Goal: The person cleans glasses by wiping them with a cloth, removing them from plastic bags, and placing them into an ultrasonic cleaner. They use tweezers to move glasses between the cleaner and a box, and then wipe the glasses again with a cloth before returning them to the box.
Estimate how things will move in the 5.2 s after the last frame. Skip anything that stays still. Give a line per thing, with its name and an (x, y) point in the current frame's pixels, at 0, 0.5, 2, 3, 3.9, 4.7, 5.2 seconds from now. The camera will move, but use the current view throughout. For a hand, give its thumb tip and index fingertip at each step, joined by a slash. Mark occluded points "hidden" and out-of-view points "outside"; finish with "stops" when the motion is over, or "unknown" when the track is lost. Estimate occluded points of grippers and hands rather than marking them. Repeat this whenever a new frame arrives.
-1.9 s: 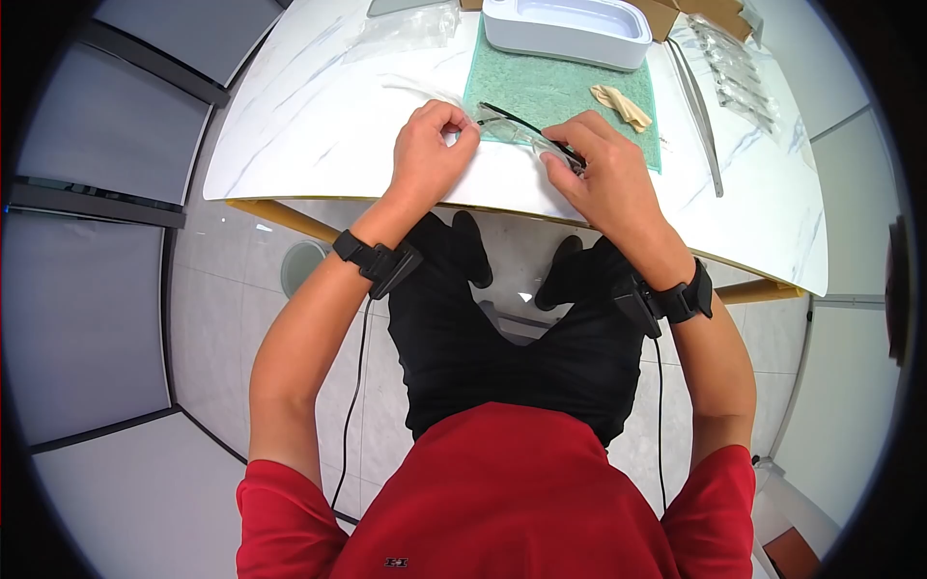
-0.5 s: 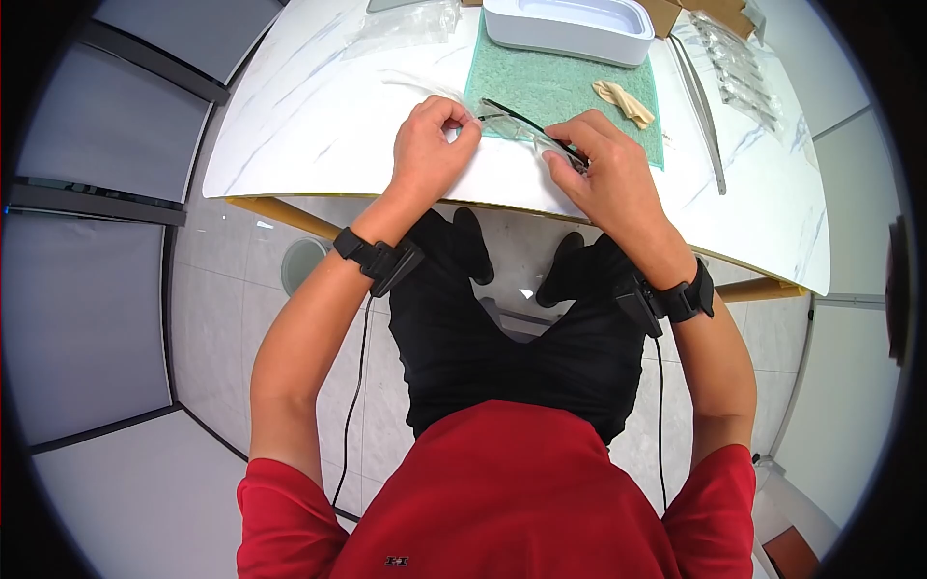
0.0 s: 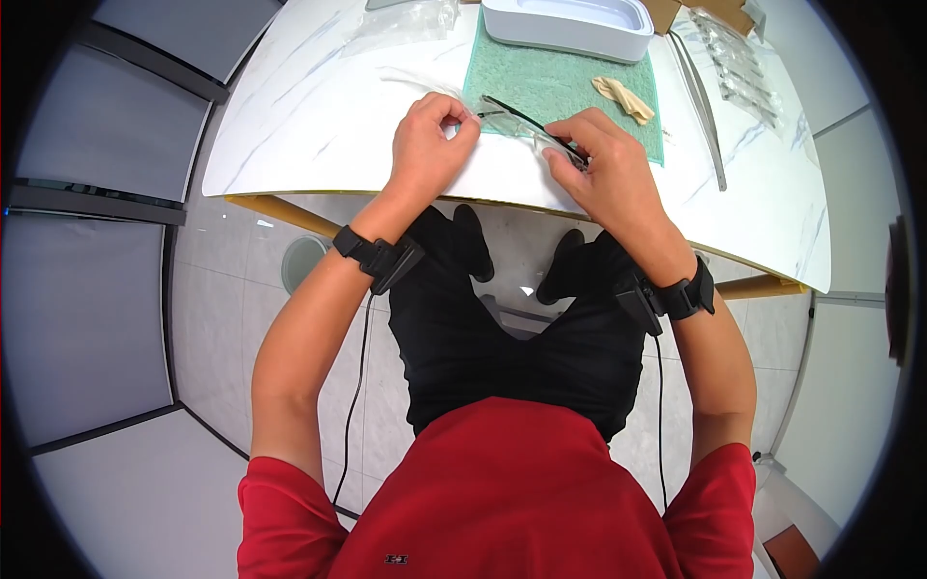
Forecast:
black-framed glasses: (532, 127) (533, 130) (538, 138) (548, 155) (542, 155) stops
right hand: (553, 152)/(554, 135) (555, 155)/(556, 136) (560, 161)/(563, 145) (567, 171)/(570, 155) stops

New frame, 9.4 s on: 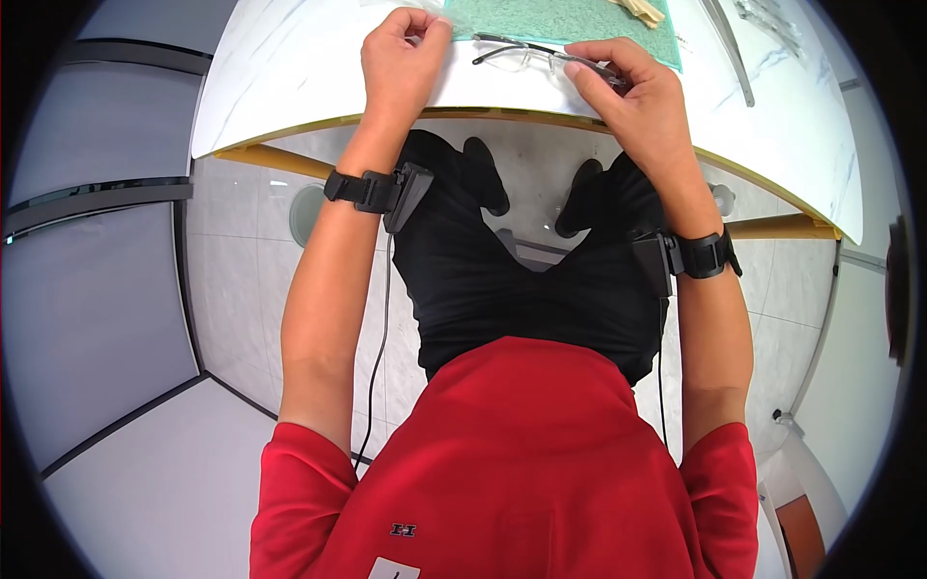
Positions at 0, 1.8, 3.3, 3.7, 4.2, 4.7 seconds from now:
clear plastic bag: (426, 10) (425, 13) hidden hidden hidden (463, 43)
left hand: (444, 25)/(438, 27) (442, 26)/(438, 28) (431, 21)/(430, 32) (451, 43)/(445, 52) (477, 56)/(464, 60) (476, 57)/(464, 58)

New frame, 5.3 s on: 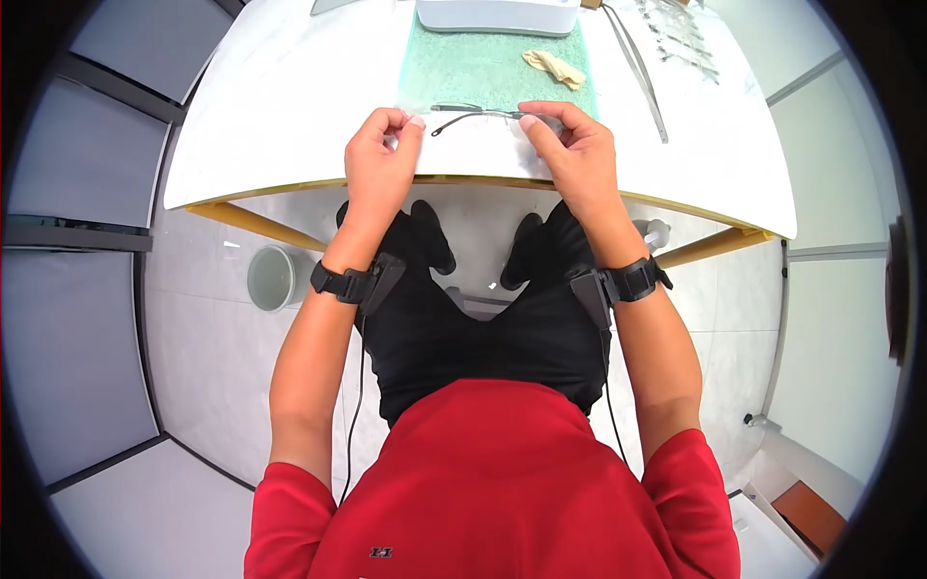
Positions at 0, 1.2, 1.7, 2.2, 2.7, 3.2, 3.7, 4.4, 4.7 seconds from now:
black-framed glasses: (492, 119) (487, 82) (478, 79) (484, 78) (487, 78) (504, 79) (509, 80) (502, 82) (515, 87)
clear plastic bag: (391, 101) (370, 103) (358, 103) (370, 101) (395, 97) (410, 77) (368, 66) (384, 41) (388, 95)
left hand: (418, 121)/(412, 127) (412, 126)/(405, 131) (364, 123)/(384, 121) (362, 121)/(381, 139) (397, 120)/(413, 113) (420, 86)/(424, 88) (375, 93)/(377, 86) (342, 54)/(343, 50) (393, 108)/(393, 104)
right hand: (524, 123)/(522, 113) (515, 96)/(517, 80) (509, 92)/(512, 79) (512, 97)/(515, 79) (517, 98)/(521, 80) (527, 96)/(530, 83) (529, 97)/(533, 83) (526, 98)/(528, 82) (541, 109)/(543, 91)

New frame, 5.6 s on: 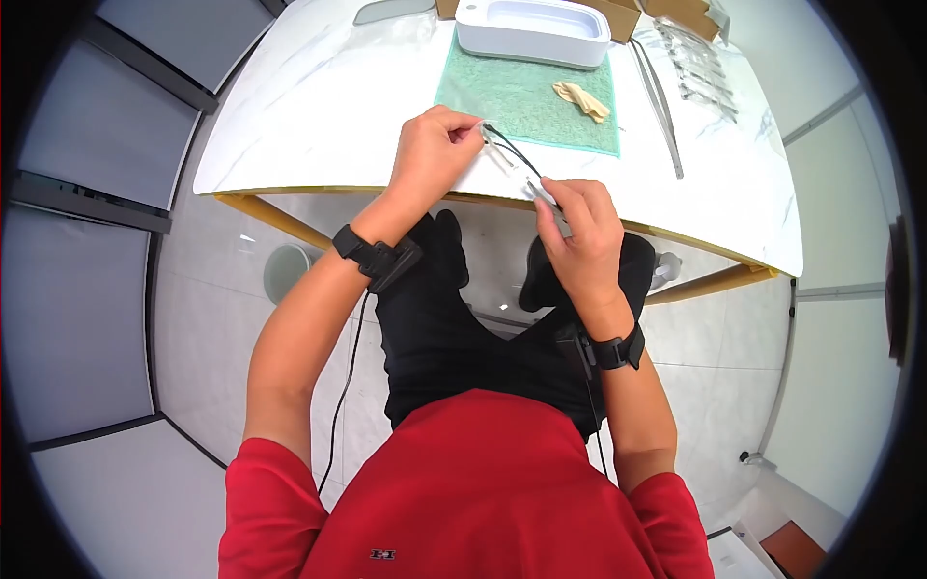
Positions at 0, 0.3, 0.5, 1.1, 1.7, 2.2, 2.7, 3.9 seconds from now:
black-framed glasses: (521, 171) (521, 167) (524, 170) (522, 166) (513, 172) (500, 155) (507, 160) (534, 165)
clear plastic bag: (463, 110) (464, 114) (466, 118) (467, 120) (468, 120) (451, 112) (476, 126) (537, 169)
left hand: (476, 131)/(476, 124) (478, 131)/(478, 124) (477, 134)/(478, 128) (475, 131)/(478, 121) (487, 148)/(492, 134) (494, 157)/(501, 139) (506, 175)/(509, 156) (518, 138)/(554, 159)
right hand: (544, 205)/(549, 182) (547, 206)/(550, 185) (544, 206)/(549, 184) (539, 198)/(546, 178) (516, 192)/(525, 178) (516, 196)/(524, 171) (527, 196)/(535, 181) (588, 175)/(578, 162)

